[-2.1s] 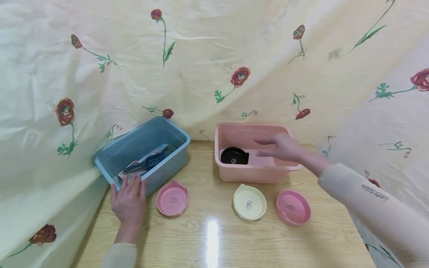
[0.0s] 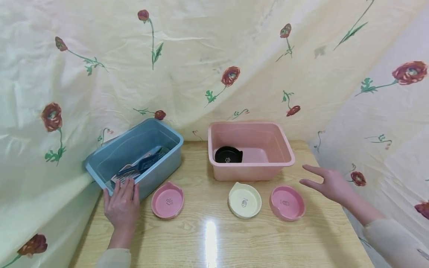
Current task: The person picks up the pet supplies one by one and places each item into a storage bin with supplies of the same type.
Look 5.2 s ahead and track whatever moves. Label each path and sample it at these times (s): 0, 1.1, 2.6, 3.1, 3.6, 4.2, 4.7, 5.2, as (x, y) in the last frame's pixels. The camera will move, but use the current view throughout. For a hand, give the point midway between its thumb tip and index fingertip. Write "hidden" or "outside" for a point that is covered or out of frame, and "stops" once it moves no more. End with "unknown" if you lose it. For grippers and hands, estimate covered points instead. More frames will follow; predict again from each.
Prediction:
left hand: (141, 181) (141, 181) (142, 181) (142, 181) (142, 181) (143, 181) (172, 173) (182, 195)
right hand: (310, 175) (298, 168) (285, 163) stops

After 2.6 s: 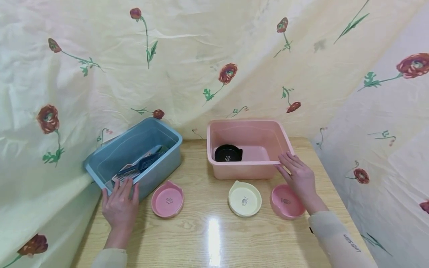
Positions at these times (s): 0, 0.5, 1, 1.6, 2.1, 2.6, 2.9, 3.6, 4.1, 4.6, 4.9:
left hand: (141, 181) (140, 181) (141, 181) (142, 181) (170, 173) (180, 194) (176, 206) (160, 217) (160, 205) (161, 201) (161, 200)

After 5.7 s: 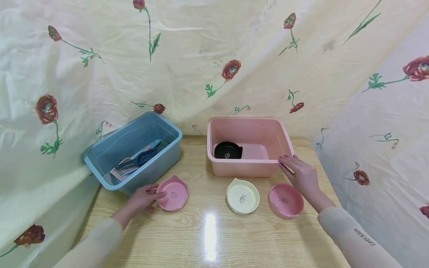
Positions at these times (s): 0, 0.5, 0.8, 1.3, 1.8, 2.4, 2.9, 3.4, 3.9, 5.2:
pink cat-ear pet bowl: (172, 194) (178, 195) (182, 195) (185, 196) (185, 196) (185, 195) (185, 195) (188, 194) (191, 174) (241, 142)
left hand: (169, 190) (178, 186) (182, 185) (185, 184) (184, 186) (183, 187) (183, 188) (186, 184) (189, 161) (240, 129)

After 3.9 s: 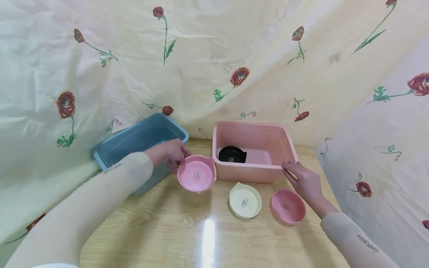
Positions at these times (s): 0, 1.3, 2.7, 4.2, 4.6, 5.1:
pink cat-ear pet bowl: (196, 174) (247, 146) (233, 154) stops
left hand: (195, 162) (246, 133) (240, 136) (243, 135) (238, 151) (234, 164)

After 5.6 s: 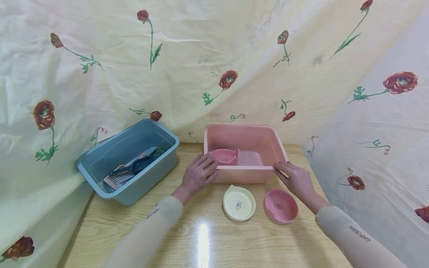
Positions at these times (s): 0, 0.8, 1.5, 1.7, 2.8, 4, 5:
right hand: (281, 169) (281, 169) (279, 168) (280, 169) (279, 169) (259, 191) (254, 195)

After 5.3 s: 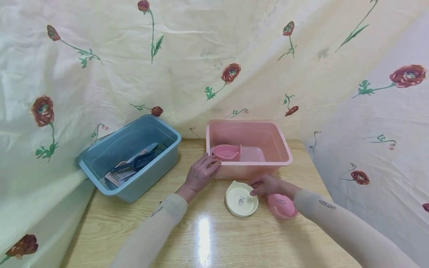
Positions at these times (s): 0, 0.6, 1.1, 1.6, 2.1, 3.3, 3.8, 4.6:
cream cat-ear pet bowl: (241, 199) (237, 203) (237, 204) (234, 205) (232, 205) (253, 193) (257, 154) (249, 142)
right hand: (257, 192) (250, 193) (250, 192) (247, 193) (244, 193) (261, 176) (267, 139) (257, 127)

